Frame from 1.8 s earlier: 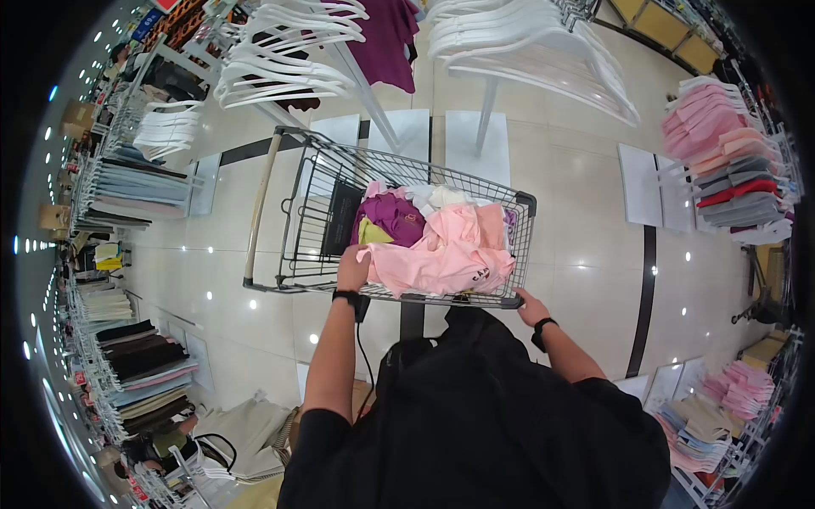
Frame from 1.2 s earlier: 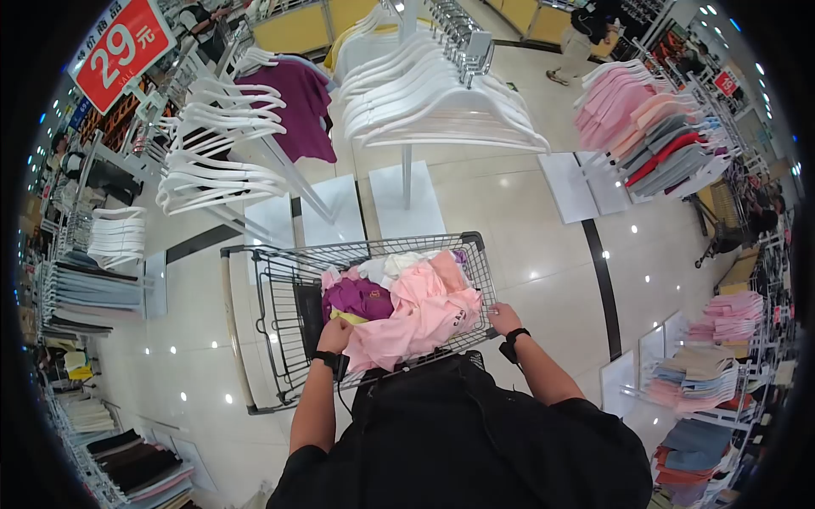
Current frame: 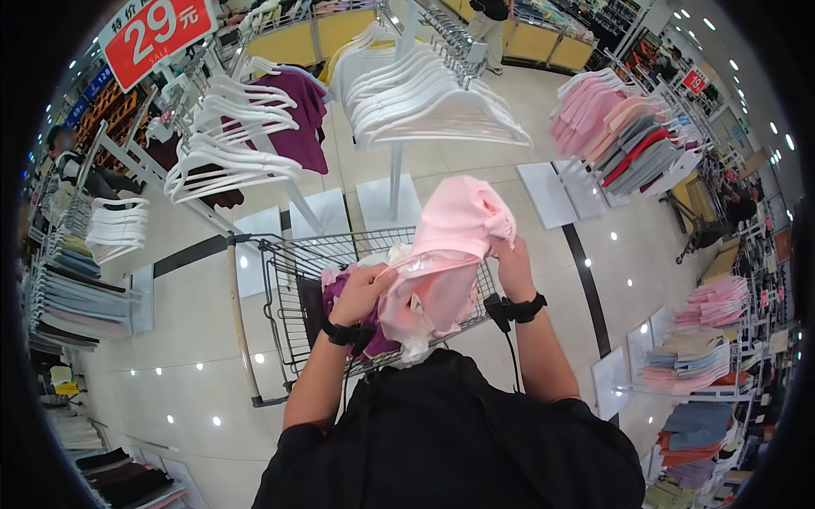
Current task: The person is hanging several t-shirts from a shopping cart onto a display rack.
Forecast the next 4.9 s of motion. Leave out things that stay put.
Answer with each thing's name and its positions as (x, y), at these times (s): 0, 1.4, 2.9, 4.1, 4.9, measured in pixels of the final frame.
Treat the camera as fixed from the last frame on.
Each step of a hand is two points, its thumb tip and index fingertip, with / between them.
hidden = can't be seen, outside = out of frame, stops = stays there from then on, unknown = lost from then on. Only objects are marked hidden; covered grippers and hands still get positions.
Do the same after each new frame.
plain pink t-shirt: (446, 255) (480, 264) (468, 205) (509, 270) (472, 310)
white plastic hanger: (452, 115) (452, 115) (456, 121) (498, 250) (439, 297)
left hand: (393, 275)/(395, 284) (467, 286)/(466, 282) (420, 142)/(410, 115) (451, 275)/(440, 281) (405, 329)/(386, 334)
right hand: (490, 237)/(480, 232) (491, 289)/(484, 281) (515, 173)/(506, 165) (581, 214)/(549, 222) (514, 273)/(493, 277)

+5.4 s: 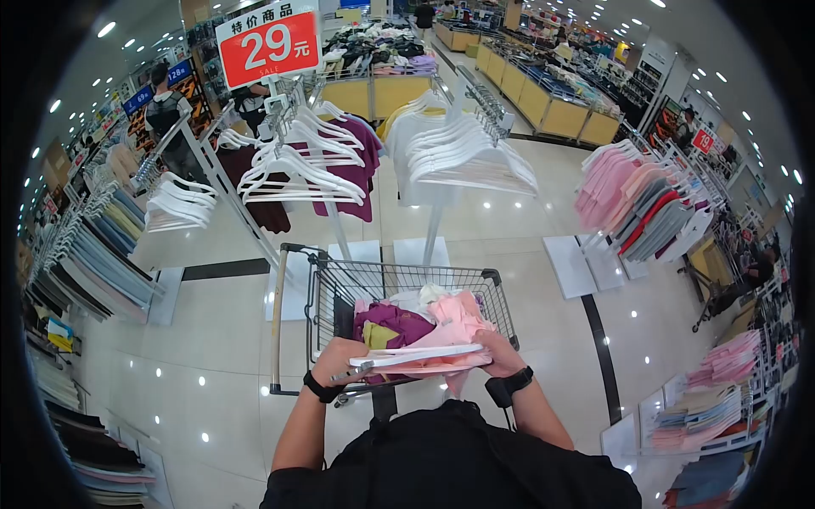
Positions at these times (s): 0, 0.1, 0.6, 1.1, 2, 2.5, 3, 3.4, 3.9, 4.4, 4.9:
plain pink t-shirt: (446, 341) (439, 346) (428, 352) (452, 344) (503, 318) (506, 315) (510, 313) (507, 316) (507, 320) (488, 339) (446, 356)
white plastic hanger: (418, 356) (410, 361) (385, 368) (459, 279) (517, 318) (531, 311) (536, 314) (531, 318) (534, 327) (502, 353) (443, 385)
left hand: (372, 364)/(357, 363) (366, 364)/(351, 363) (386, 377)/(374, 372) (382, 320)/(368, 302) (484, 279)/(503, 281) (494, 270)/(508, 282) (507, 279)/(507, 282) (494, 290)/(494, 293) (495, 317)/(498, 311) (458, 356)/(467, 350) (387, 378)/(396, 366)
right hand: (473, 334)/(468, 333) (464, 350)/(465, 353) (430, 353)/(446, 360) (489, 331)/(487, 334) (557, 308)/(557, 307) (563, 328)/(553, 321) (564, 323)/(560, 316) (562, 326)/(559, 322) (560, 333)/(557, 332) (544, 342)/(532, 348) (493, 378)/(487, 376)

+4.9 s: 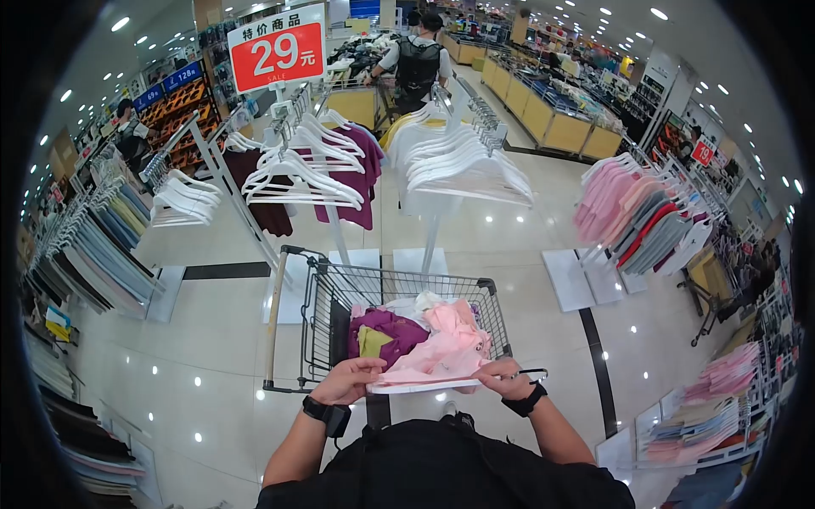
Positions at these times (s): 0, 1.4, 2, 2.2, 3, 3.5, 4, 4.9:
plain pink t-shirt: (436, 359) (487, 327) (497, 254) (491, 243) (464, 238) stops
pink t-shirt with black lettering: hidden hidden (466, 352) (466, 352) (466, 352) (466, 352) (463, 350) (442, 342)
white t-shirt: (440, 357) (440, 357) (440, 357) (440, 357) (440, 357) (436, 350) (387, 326) (388, 342)
white plastic hanger: (430, 386) (501, 295) (505, 187) (490, 175) (478, 172) stops
left hand: (375, 376)/(385, 365) (462, 309)/(454, 309) (444, 264)/(430, 252) (429, 317)/(416, 311) (398, 357)/(388, 356) (425, 372)/(421, 367) (337, 323)/(340, 320) (426, 340)/(431, 353)
right hand: (481, 380)/(475, 379) (527, 285)/(526, 281) (554, 220)/(556, 221) (539, 205)/(540, 205) (507, 335)/(508, 339) (498, 360)/(498, 363) (468, 335)/(477, 324) (428, 357)/(428, 353)

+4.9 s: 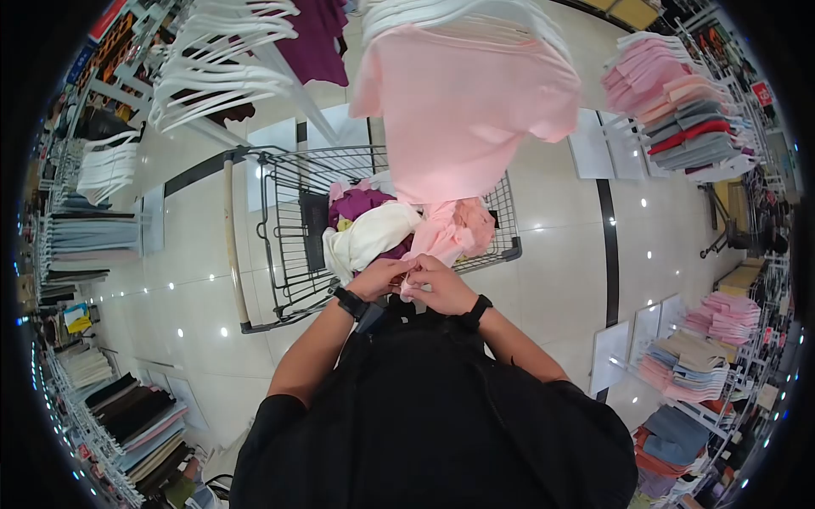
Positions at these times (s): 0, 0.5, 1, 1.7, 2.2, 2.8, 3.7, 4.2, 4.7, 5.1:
pink t-shirt with black lettering: (436, 242) (490, 250) (487, 239) (483, 295) (451, 323) (514, 252) (539, 117) (593, 155) (560, 283) (453, 360)
white plastic hanger: hidden hidden hidden hidden hidden hidden hidden (703, 88) (669, 344) (461, 472)
left hand: (410, 260)/(417, 275) (501, 253)/(504, 235) (486, 231)/(500, 218) (474, 323)/(464, 300) (413, 308)/(404, 296) (395, 219)/(382, 219) (453, 146)/(447, 145) (535, 188)/(529, 183) (481, 216)/(499, 210) (361, 318)/(374, 319)
right hand: (409, 294)/(410, 286) (513, 252)/(503, 245) (537, 231)/(534, 224) (503, 291)/(503, 290) (490, 330)/(481, 328) (612, 133)/(635, 105) (540, 40)/(530, 32) (636, 141)/(641, 135) (613, 255)/(604, 255) (522, 303)/(528, 308)

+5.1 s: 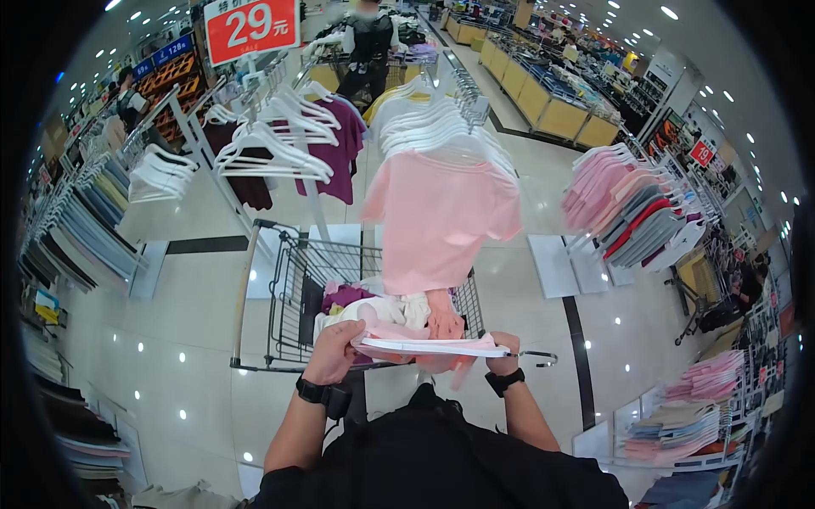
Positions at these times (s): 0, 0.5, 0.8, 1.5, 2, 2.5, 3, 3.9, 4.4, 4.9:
pink t-shirt with black lettering: (427, 352) (409, 361) (430, 350) (458, 313) (466, 284) (451, 228) (453, 227) (443, 219) stops
white plastic hanger: (436, 347) (416, 354) (443, 319) (485, 279) (493, 223) (470, 152) (468, 155) (462, 149) stops
left hand: (359, 322)/(368, 327) (370, 363)/(372, 357) (385, 350)/(379, 333) (430, 290)/(418, 288) (449, 246)/(441, 241) (436, 160)/(434, 154) (436, 166)/(431, 160) (298, 282)/(296, 280) (336, 299)/(333, 296) (357, 321)/(349, 318)
right hand: (481, 340)/(487, 346) (446, 353)/(451, 356) (492, 328)/(499, 322) (539, 265)/(536, 264) (547, 224)/(552, 211) (548, 228)/(544, 225) (548, 242)/(544, 240) (477, 266)/(470, 278) (431, 281)/(427, 263) (453, 353)/(454, 346)

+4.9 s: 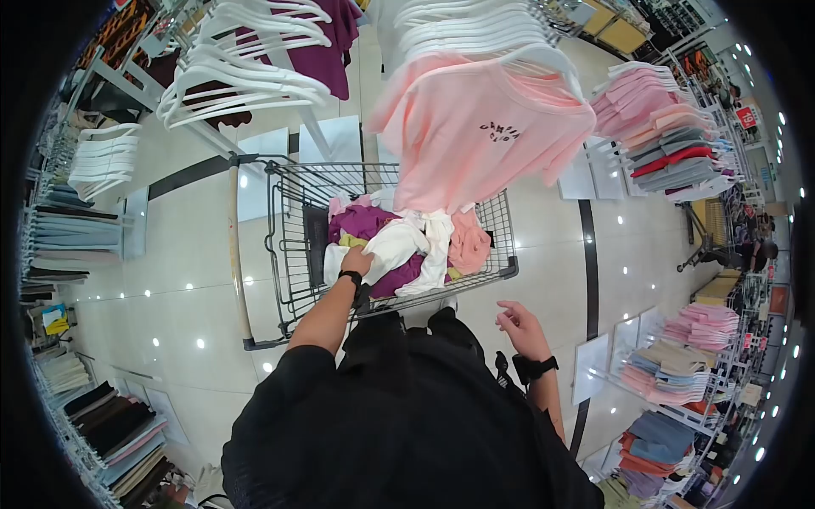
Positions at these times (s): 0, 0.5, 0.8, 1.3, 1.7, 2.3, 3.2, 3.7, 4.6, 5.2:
white t-shirt: (386, 249) (448, 261) (504, 265) (485, 262) (484, 260) (446, 276) (450, 250) (476, 254) (538, 237) (541, 252)
left hand: (374, 255)/(363, 249) (464, 247)/(449, 243) (519, 248)/(509, 251) (521, 242)/(508, 249) (504, 241)/(491, 248) (478, 282)/(469, 279) (427, 250)/(428, 246) (488, 235)/(486, 242) (567, 232)/(563, 236) (565, 265)/(557, 258)
right hand: (499, 318)/(499, 305) (594, 278)/(594, 257) (712, 388)/(736, 359) (744, 409)/(740, 408) (714, 403)/(716, 382) (465, 301)/(468, 268) (484, 266)/(491, 234) (518, 258)/(526, 250) (588, 238)/(576, 232) (589, 250)/(579, 252)

